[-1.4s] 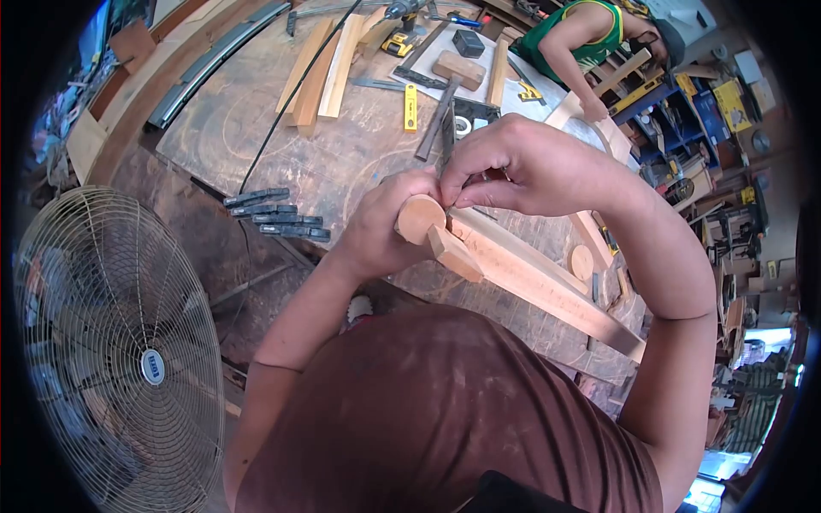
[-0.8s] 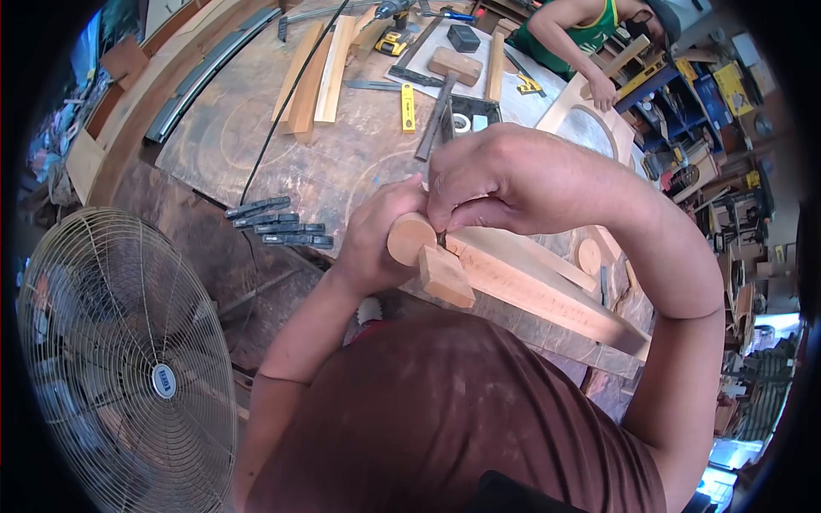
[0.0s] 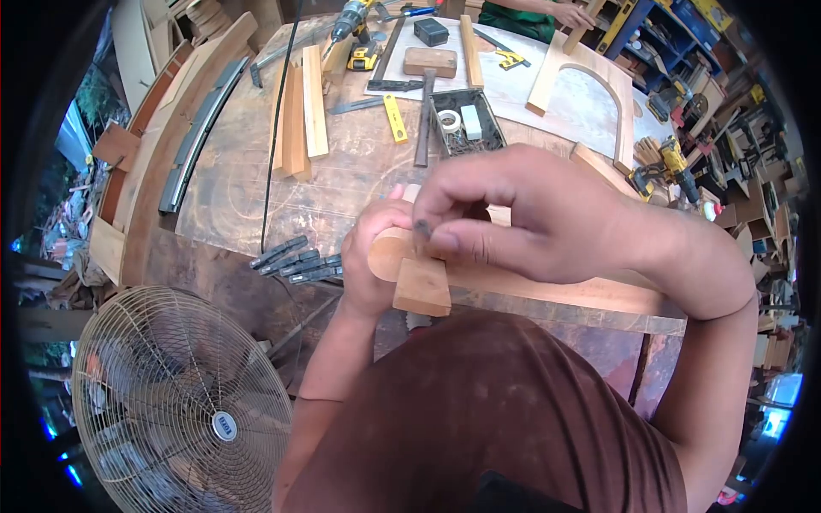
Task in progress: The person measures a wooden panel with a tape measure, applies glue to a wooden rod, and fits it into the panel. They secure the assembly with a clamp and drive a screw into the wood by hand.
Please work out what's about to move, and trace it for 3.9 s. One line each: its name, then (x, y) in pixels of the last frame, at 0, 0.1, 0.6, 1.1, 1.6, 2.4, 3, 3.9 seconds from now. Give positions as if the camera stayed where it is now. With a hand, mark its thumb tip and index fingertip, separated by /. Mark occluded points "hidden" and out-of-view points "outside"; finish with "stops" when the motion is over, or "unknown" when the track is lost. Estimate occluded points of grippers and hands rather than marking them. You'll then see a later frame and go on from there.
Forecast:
wooden panel with fitted round rod: (520, 282) (516, 287) (518, 279) (516, 281) (515, 284) (512, 296) (486, 285) (515, 260)
small dark screw: (422, 231) (428, 239) (424, 259) (429, 270) (433, 271) (436, 291) (480, 253) (554, 187)
left hand: (427, 236)/(404, 209) (427, 239)/(404, 210) (413, 229)/(401, 210) (422, 238)/(404, 214) (424, 237)/(406, 214) (429, 252)/(408, 227) (434, 254)/(408, 225) (439, 250)/(420, 216)
right hand: (444, 235)/(433, 227) (443, 246)/(434, 234) (439, 257)/(424, 249) (446, 263)/(431, 252) (451, 271)/(438, 254) (463, 294)/(440, 271) (458, 294)/(445, 288) (568, 194)/(561, 187)

